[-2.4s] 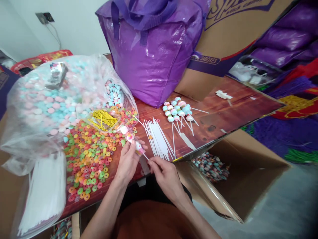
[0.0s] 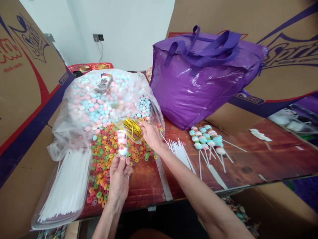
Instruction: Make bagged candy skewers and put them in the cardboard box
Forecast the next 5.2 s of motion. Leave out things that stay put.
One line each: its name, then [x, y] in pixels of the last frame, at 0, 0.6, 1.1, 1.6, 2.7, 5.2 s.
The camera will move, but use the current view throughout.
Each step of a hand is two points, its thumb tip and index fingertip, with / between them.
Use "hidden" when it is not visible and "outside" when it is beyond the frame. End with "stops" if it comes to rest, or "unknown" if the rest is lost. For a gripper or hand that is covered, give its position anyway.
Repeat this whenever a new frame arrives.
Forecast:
bagged candy skewer: [122, 144] [122, 144] [121, 144] [121, 144] [153, 148] [195, 161]
gold twist tie: hidden hidden hidden [140, 123] [149, 163] hidden
left hand: [126, 156]/[124, 160] [126, 156]/[122, 159] [125, 155]/[122, 159] [124, 156]/[121, 158] [150, 160]/[144, 164] unknown
right hand: [143, 127]/[139, 128] [144, 128]/[140, 127] [140, 125]/[140, 126] [143, 124]/[141, 127] [152, 162]/[151, 167] [213, 195]/[205, 204]

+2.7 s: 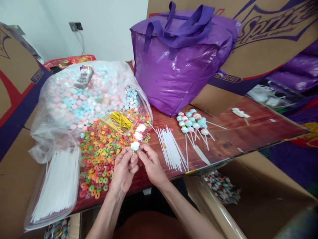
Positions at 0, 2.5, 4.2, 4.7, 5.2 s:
bagged candy skewer: [138, 137] [177, 144] hidden hidden hidden
thick stack of printed wrappers: [83, 76] [83, 76] [83, 76] [87, 79] [97, 76]
right hand: [138, 150]/[138, 155] [193, 171]/[187, 180] unknown

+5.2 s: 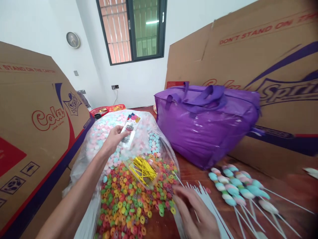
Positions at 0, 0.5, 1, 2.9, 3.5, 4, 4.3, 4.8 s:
thick stack of printed wrappers: [129, 130] [174, 217] [169, 222] [130, 177] [114, 127] [122, 122] [121, 124] [120, 124]
left hand: [131, 132]/[126, 131] [181, 217]/[169, 203] [172, 223]/[162, 216] [133, 176]/[132, 165] [114, 129]/[115, 124] [118, 121]/[119, 119] [129, 128]/[130, 125] [181, 187]/[185, 189]
right hand: [175, 199]/[171, 189] [181, 198]/[178, 181] [185, 214]/[179, 208] unknown

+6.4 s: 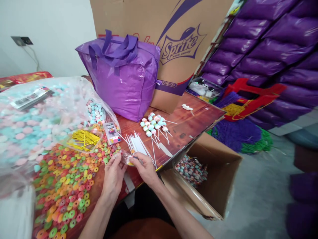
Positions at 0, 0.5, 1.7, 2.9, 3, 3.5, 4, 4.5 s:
clear printed wrapper: [124, 159] [124, 156] [117, 152] [118, 157] [117, 158] [107, 159] [46, 174] [61, 168]
pink and blue candy skewer: hidden hidden [141, 147] [120, 158] [118, 159] [107, 159] [48, 174] [61, 169]
left hand: [122, 154]/[121, 153] [121, 152]/[118, 153] [110, 153]/[112, 153] [122, 156]/[124, 155] [123, 157]/[123, 156] [120, 164]/[125, 161] [64, 182]/[67, 183] [66, 181]/[69, 184]
right hand: [131, 158]/[135, 165] [138, 151]/[146, 162] [166, 154]/[163, 158] [137, 167]/[134, 171] [139, 170]/[138, 177] [124, 169]/[123, 173] [93, 157]/[93, 165] [89, 144]/[88, 146]

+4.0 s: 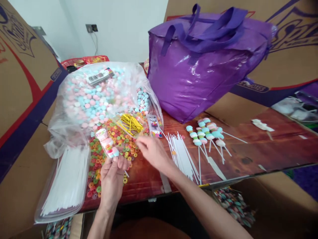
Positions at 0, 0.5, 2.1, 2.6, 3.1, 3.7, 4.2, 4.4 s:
clear printed wrapper: [107, 143] [114, 142] hidden hidden [177, 152] [175, 146] [188, 157] [190, 154]
pink and blue candy skewer: [108, 145] [114, 144] hidden hidden [176, 153] [174, 147] [188, 159] [190, 156]
gold twist tie: hidden [129, 126] hidden hidden hidden hidden [196, 169] [198, 176]
right hand: [138, 143]/[137, 151] [133, 129]/[130, 130] unknown

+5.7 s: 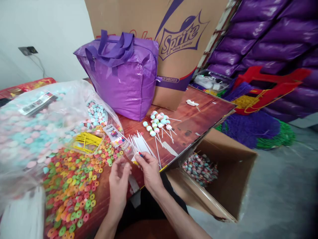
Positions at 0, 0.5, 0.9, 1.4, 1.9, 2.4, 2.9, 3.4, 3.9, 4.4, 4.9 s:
clear printed wrapper: [131, 153] [115, 170] [110, 171] [115, 177] [106, 184] [106, 177] [106, 170] [123, 161] [124, 157] [117, 156] [115, 155]
green and blue candy skewer: [149, 129] [149, 129] [149, 129] [149, 129] [149, 129] [149, 129] [149, 129] [149, 129] [149, 129] [149, 129] [144, 139]
orange ring candy: [136, 151] [136, 151] hidden hidden hidden outside [8, 207] stops
left hand: [129, 162]/[129, 156] [116, 170]/[116, 171] [108, 170]/[107, 171] [110, 174]/[115, 180] [96, 182]/[108, 183] [93, 189]/[110, 186] [105, 172]/[107, 170] [121, 159]/[117, 161] [116, 157]/[114, 159] [109, 157]/[110, 157] [106, 158]/[108, 158]
right hand: [134, 156]/[134, 158] [131, 164]/[140, 174] [138, 151]/[136, 154] [144, 135]/[142, 137] [77, 168]/[80, 171] [7, 197]/outside [116, 166]/[117, 163] [138, 153]/[145, 164] [157, 137]/[158, 135] [155, 136]/[156, 136] [158, 145]/[155, 148]

